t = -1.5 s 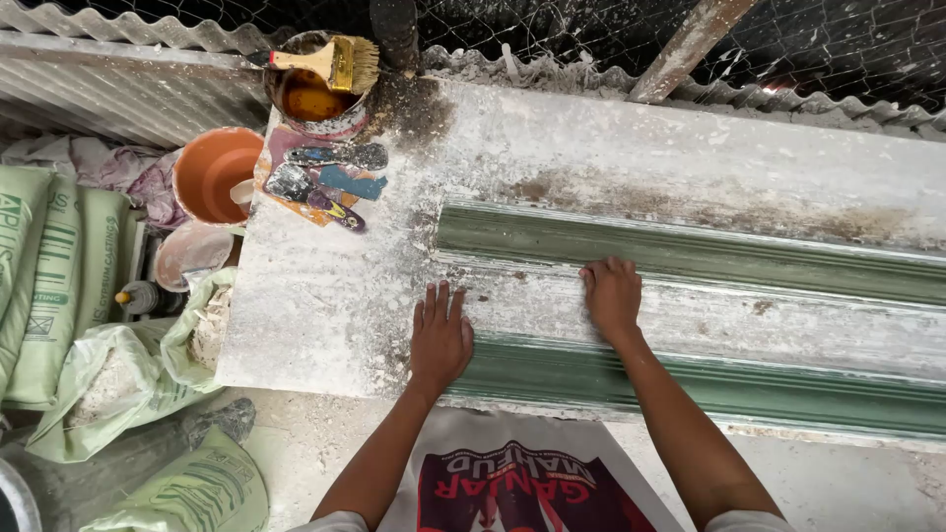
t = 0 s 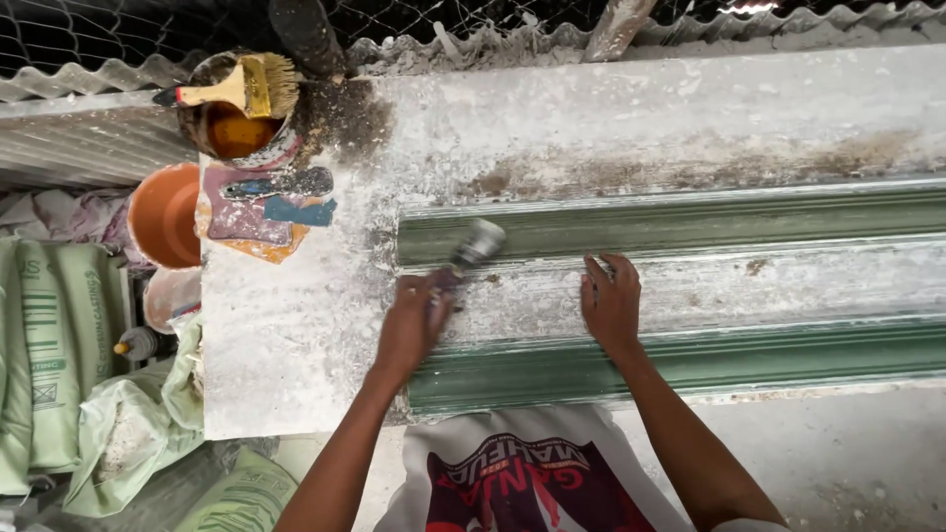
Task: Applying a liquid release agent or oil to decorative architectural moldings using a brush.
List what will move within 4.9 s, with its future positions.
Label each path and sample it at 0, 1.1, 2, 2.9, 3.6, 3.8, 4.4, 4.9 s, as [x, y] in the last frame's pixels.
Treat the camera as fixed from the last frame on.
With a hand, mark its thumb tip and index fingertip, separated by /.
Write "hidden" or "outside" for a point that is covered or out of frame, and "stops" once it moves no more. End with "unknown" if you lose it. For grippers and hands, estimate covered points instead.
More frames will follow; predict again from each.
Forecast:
putty knife with purple and yellow handle: [461, 266] [520, 270] [322, 335] [276, 227] stops
left hand: [447, 298]/[442, 272] [516, 283]/[520, 271] [334, 355]/[321, 340] [242, 265]/[227, 259] [300, 273]/[267, 240] [273, 274]/[264, 244] [241, 183]/[226, 165] [236, 81]/[246, 104]
right hand: [587, 278]/[590, 257] [594, 279]/[594, 261] [512, 263]/[529, 260] [510, 315]/[521, 326] [399, 237]/[385, 239] [436, 230]/[446, 241] [433, 217]/[437, 202] [437, 219]/[443, 203]

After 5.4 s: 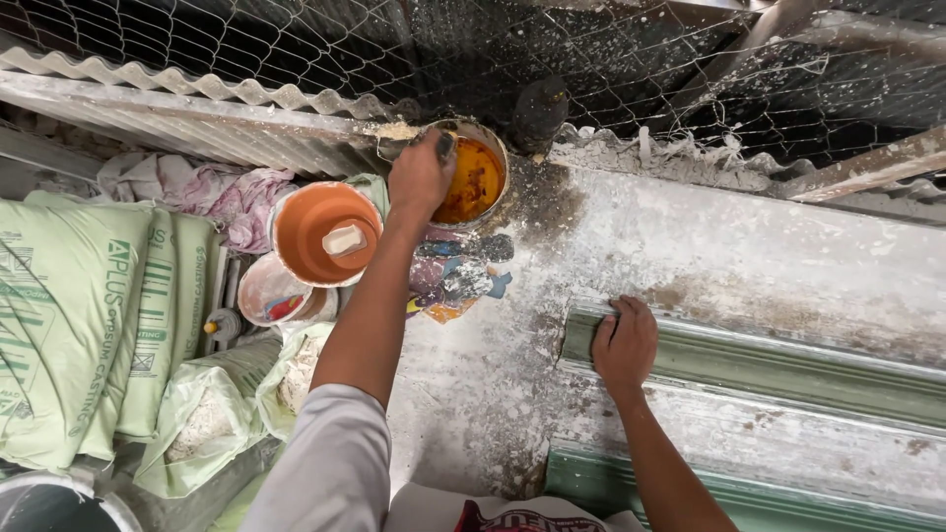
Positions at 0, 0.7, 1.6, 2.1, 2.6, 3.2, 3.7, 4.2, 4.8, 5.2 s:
wide wooden paintbrush: [443, 148] [448, 158] [436, 170] [437, 161] [454, 255] outside outside outside outside outside
left hand: [450, 157]/[439, 137] [460, 162]/[458, 143] [450, 179]/[446, 162] [444, 164]/[447, 146] [434, 245]/[425, 220] outside outside outside outside outside
right hand: [611, 317]/[616, 302] [612, 317]/[614, 304] [610, 317]/[613, 305] [706, 386]/[713, 374] outside/[776, 528] outside outside outside outside outside

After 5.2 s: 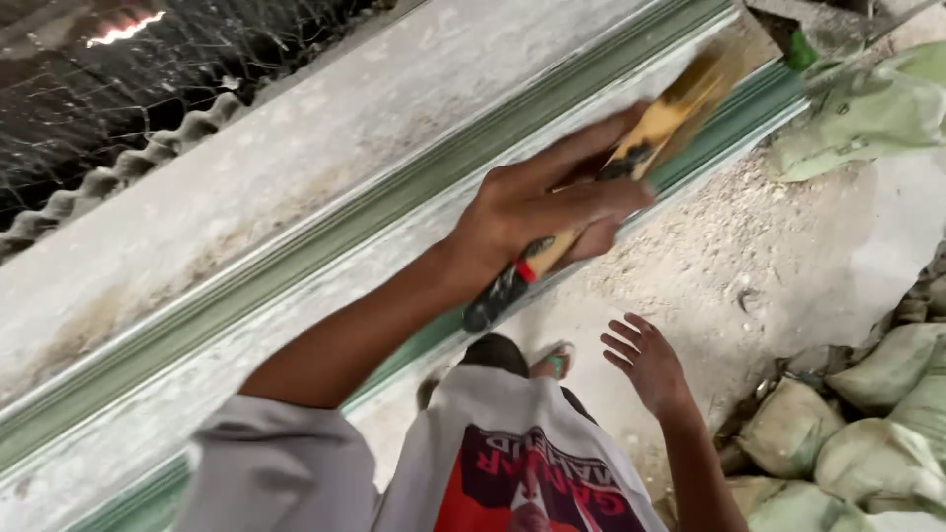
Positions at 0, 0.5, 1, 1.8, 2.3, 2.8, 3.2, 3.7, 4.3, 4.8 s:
wide wooden paintbrush: [621, 170] outside outside outside outside outside outside outside outside outside
left hand: [615, 203]/[650, 183] outside outside outside [511, 10]/outside [35, 301]/outside outside outside outside outside
right hand: [652, 321]/[629, 309] [749, 239]/[722, 236] [828, 174]/[790, 175] [799, 129]/[769, 135] [644, 186]/[628, 182] [435, 315]/[429, 303] [287, 462]/[291, 434] [185, 528]/[205, 497] outside outside

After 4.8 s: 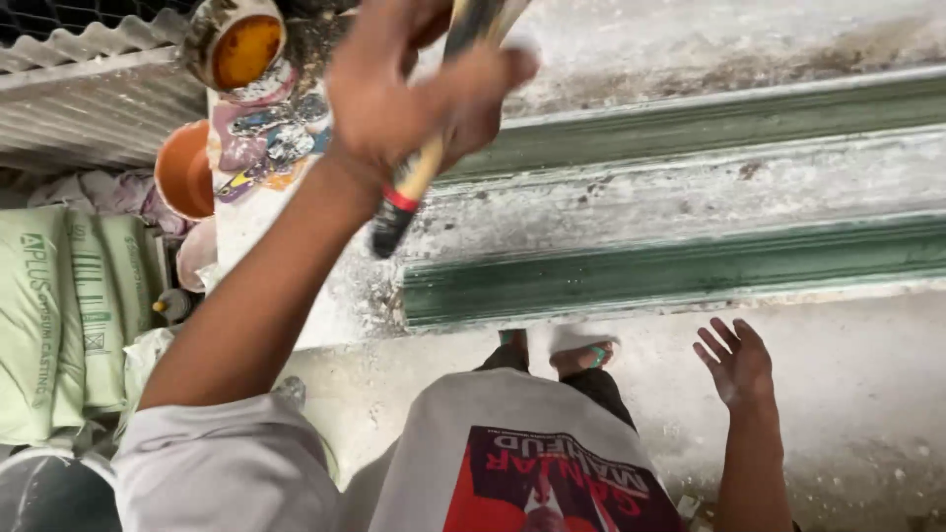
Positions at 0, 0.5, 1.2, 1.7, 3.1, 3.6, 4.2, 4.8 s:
wide wooden paintbrush: [458, 81] [426, 162] [414, 321] [516, 309] outside outside outside outside
left hand: [511, 66]/[521, 56] [435, 152]/[461, 138] [422, 328]/[433, 314] [508, 319]/[506, 309] outside outside outside outside
right hand: [739, 331]/[736, 324] [712, 313]/[694, 311] [719, 308]/[693, 312] [713, 312]/[685, 316] outside outside outside outside

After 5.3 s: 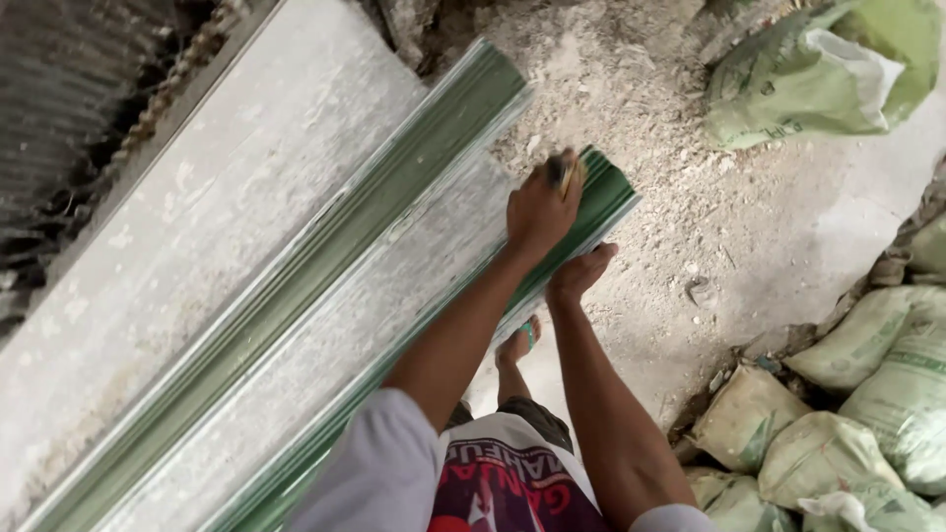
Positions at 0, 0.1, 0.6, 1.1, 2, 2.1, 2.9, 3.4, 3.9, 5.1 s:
wide wooden paintbrush: [562, 173] [531, 211] [364, 372] outside outside outside outside outside outside [394, 385]
left hand: [576, 174]/[571, 150] [539, 212]/[533, 189] [369, 375]/[350, 347] outside outside outside outside outside outside [399, 372]/[387, 353]
right hand: [616, 246]/[582, 239] [622, 243]/[586, 232] [650, 254]/[635, 240] [303, 512]/[307, 499] outside outside outside outside outside [548, 386]/[547, 375]

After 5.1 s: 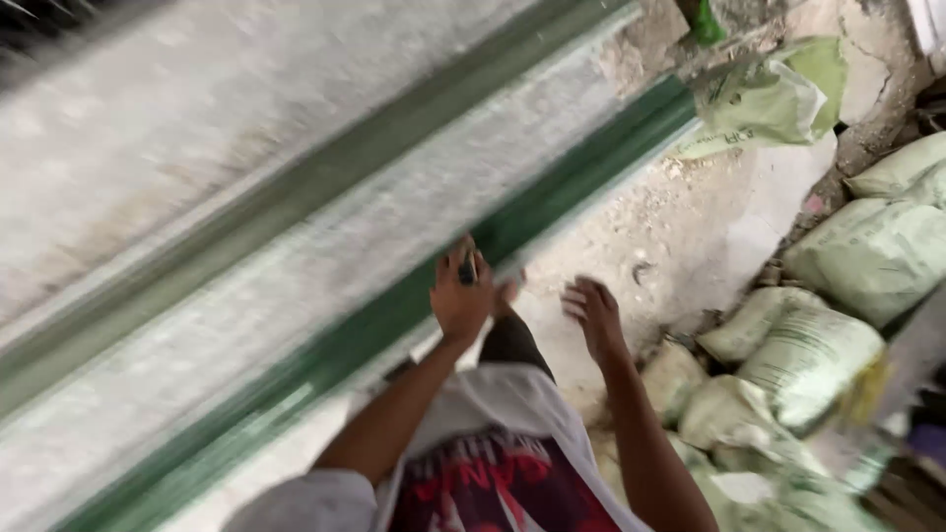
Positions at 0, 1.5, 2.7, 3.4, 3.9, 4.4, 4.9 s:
wide wooden paintbrush: [469, 266] outside [264, 241] outside outside outside outside
left hand: [477, 253]/[466, 232] outside [260, 259]/[248, 250] outside outside outside outside
right hand: [588, 297]/[579, 292] [635, 168]/[622, 174] [618, 328]/[620, 321] outside outside outside outside

